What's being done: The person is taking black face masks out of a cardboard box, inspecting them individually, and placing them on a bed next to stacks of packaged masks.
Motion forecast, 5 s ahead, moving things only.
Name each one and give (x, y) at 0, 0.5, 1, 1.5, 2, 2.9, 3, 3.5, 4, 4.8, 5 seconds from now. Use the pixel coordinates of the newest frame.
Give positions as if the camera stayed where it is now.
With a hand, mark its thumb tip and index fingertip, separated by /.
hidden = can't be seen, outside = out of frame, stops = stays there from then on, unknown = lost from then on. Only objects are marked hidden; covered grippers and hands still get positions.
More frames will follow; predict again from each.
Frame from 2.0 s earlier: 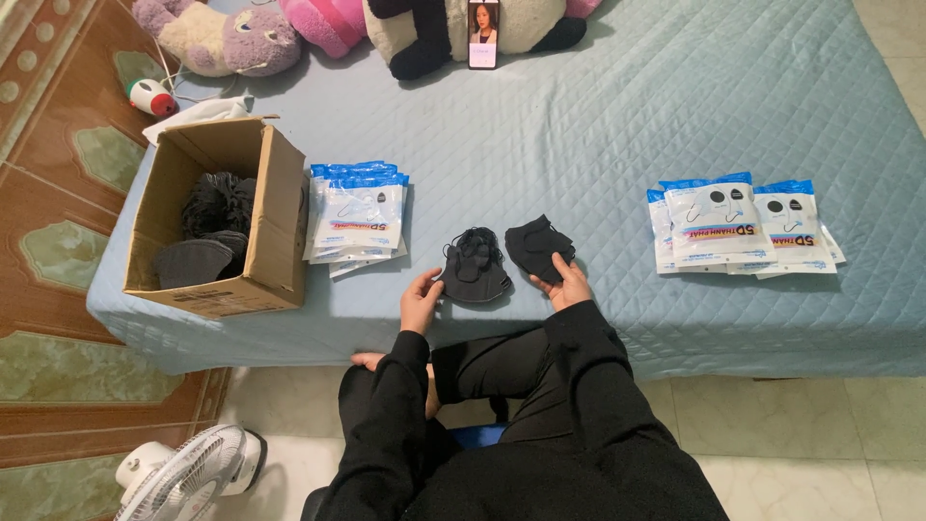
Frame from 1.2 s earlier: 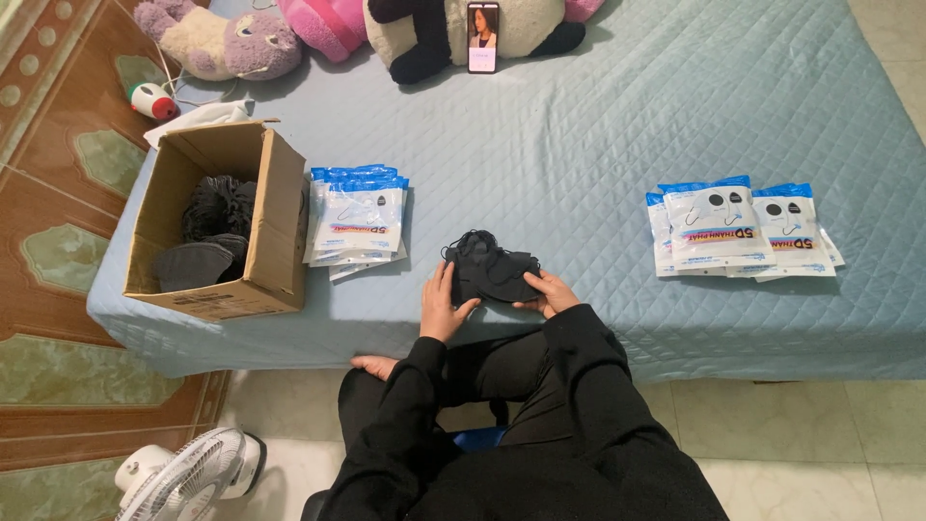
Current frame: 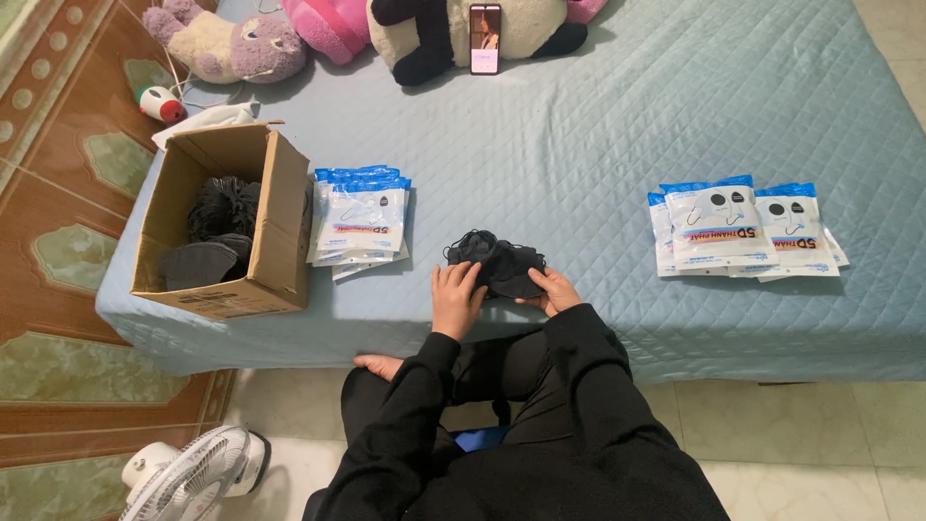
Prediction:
small bunch of black face masks: (515, 274) (519, 272) (532, 255) stops
black face mask: hidden (492, 269) (474, 259) (476, 267) stops
left hand: (485, 286)/(479, 262) (477, 281)/(475, 283) (446, 274)/(444, 262) (447, 283)/(445, 270) (431, 279)/(436, 272) stops
right hand: (529, 267)/(525, 271) (532, 267)/(530, 270) (552, 257)/(549, 258) stops

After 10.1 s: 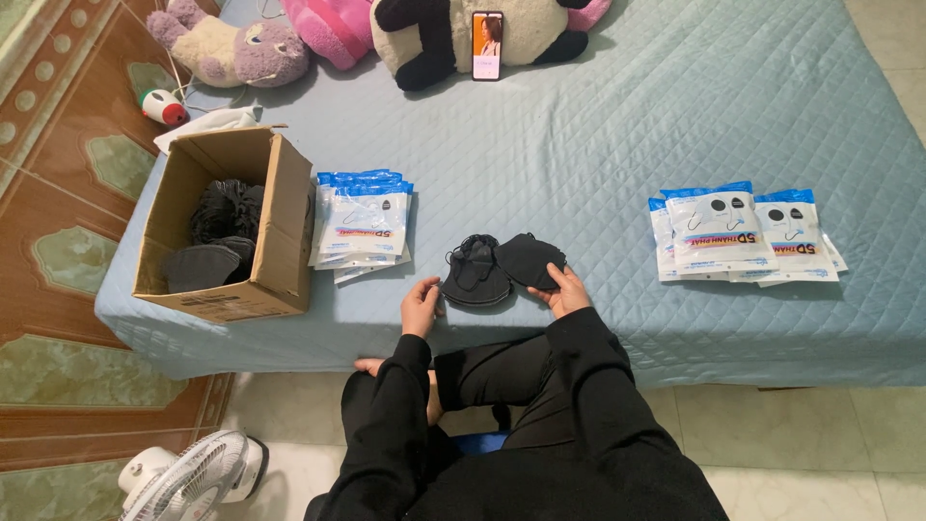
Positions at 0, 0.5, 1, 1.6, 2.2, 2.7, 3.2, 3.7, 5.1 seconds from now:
small bunch of black face masks: (530, 262) (530, 262) (529, 262) (530, 261) (523, 264) (516, 272) (520, 275) (545, 264) (512, 287)
black face mask: hidden hidden hidden hidden hidden hidden (506, 273) (484, 260) (472, 281)
left hand: (435, 289)/(439, 278) (435, 289)/(439, 279) (435, 290)/(439, 280) (434, 290)/(438, 280) (445, 274)/(445, 266) (489, 278)/(480, 263) (489, 280)/(487, 278) (459, 270)/(458, 263) (444, 287)/(442, 276)
right hand: (549, 263)/(547, 261) (550, 263)/(548, 261) (549, 264)/(547, 262) (550, 264)/(548, 262) (541, 266)/(539, 264) (533, 273)/(536, 271) (530, 275)/(535, 273) (558, 266)/(559, 267) (525, 280)/(521, 281)

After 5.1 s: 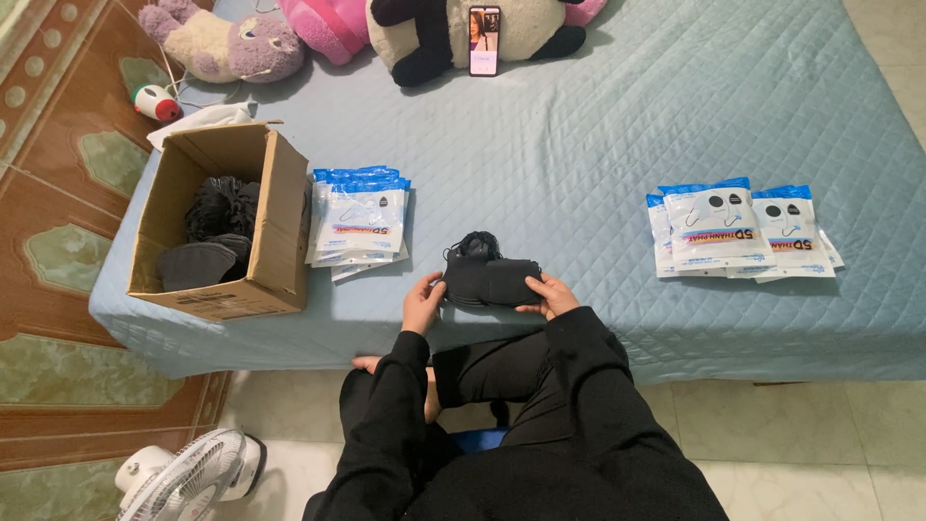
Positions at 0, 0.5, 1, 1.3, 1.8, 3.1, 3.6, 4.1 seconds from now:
small bunch of black face masks: (511, 282) (523, 267) (521, 267) (521, 267) (520, 266) (533, 264) stops
black face mask: hidden hidden hidden hidden hidden (490, 263) (473, 270) (470, 272)
left hand: (443, 282)/(440, 272) (440, 280)/(440, 271) (438, 279)/(439, 271) (438, 279)/(439, 271) (433, 272)/(436, 262) (460, 270)/(461, 266) (446, 284)/(444, 271) (431, 275)/(436, 272)
right hand: (524, 275)/(520, 276) (547, 259)/(537, 259) (544, 259)/(535, 262) (542, 260)/(536, 266) (537, 260)/(534, 266) (543, 259)/(542, 264) (558, 255)/(555, 260) (562, 252)/(552, 256)

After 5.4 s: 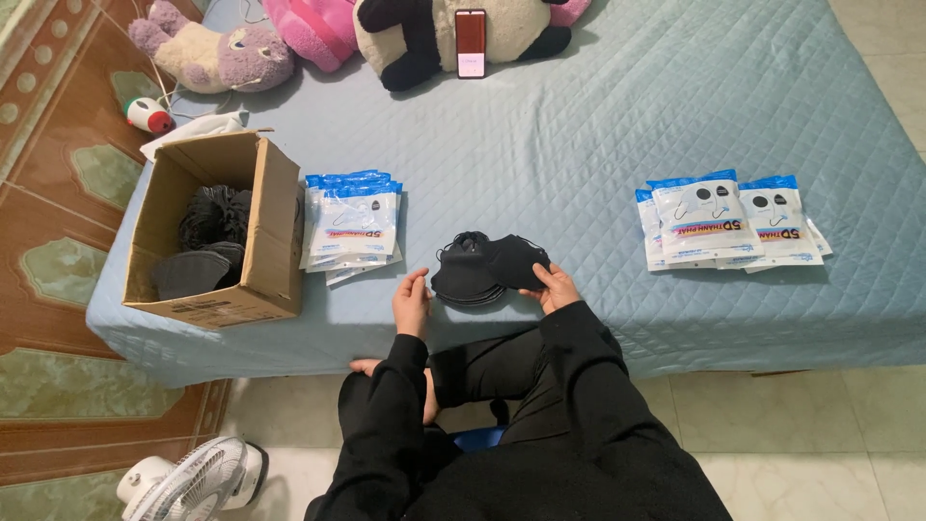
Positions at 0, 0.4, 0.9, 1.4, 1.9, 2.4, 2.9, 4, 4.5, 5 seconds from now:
small bunch of black face masks: (517, 262) (504, 275) (506, 279) (527, 265) (528, 259) (525, 260) (519, 261) (501, 284) (524, 270) (532, 259)
black face mask: hidden hidden (496, 277) (483, 267) (467, 274) (467, 276) (467, 276) hidden hidden hidden
black face mask: hidden hidden hidden hidden hidden hidden hidden (491, 284) (471, 264) (466, 278)
left hand: (420, 276)/(426, 269) (473, 279)/(467, 260) (480, 286)/(477, 283) (455, 280)/(455, 274) (441, 291)/(436, 271) (425, 280)/(430, 277) (425, 281)/(431, 278) (464, 280)/(468, 276) (438, 264)/(441, 258) (438, 286)/(433, 273)
right hand: (532, 262)/(532, 263) (521, 272)/(522, 271) (517, 275)/(518, 272) (537, 263)/(534, 261) (546, 259)/(543, 259) (544, 259)/(542, 262) (539, 259)/(536, 263) (515, 275)/(512, 275) (532, 265)/(531, 263) (552, 257)/(550, 256)

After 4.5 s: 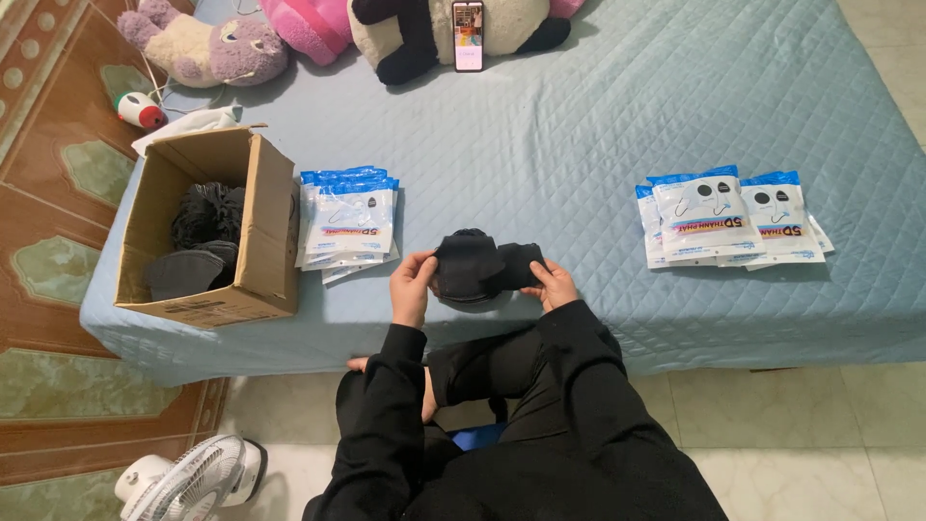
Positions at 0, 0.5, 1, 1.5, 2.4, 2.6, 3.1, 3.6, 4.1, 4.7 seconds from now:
stack of black face masks: (470, 279) (470, 279) (470, 279) (470, 279) (470, 279) (470, 279) (467, 276) (465, 291) (465, 280) (460, 299)
small bunch of black face masks: (521, 266) (529, 255) (526, 258) (526, 257) (477, 263) (470, 272) hidden hidden hidden hidden
left hand: (433, 261)/(437, 255) (434, 282)/(429, 270) (415, 274)/(422, 275) (416, 274)/(424, 276) (419, 276)/(426, 278) (420, 277)/(427, 278) (436, 259)/(440, 274) (472, 297)/(458, 288) (479, 289)/(464, 276) (481, 301)/(480, 275)
right hand: (529, 261)/(528, 259) (550, 253)/(547, 252) (549, 251)/(543, 253) (547, 250)/(541, 253) (489, 261)/(493, 251) (476, 276)/(486, 261) (487, 284)/(508, 269) (489, 301)/(504, 280) (474, 292)/(476, 277) (479, 283)/(486, 284)

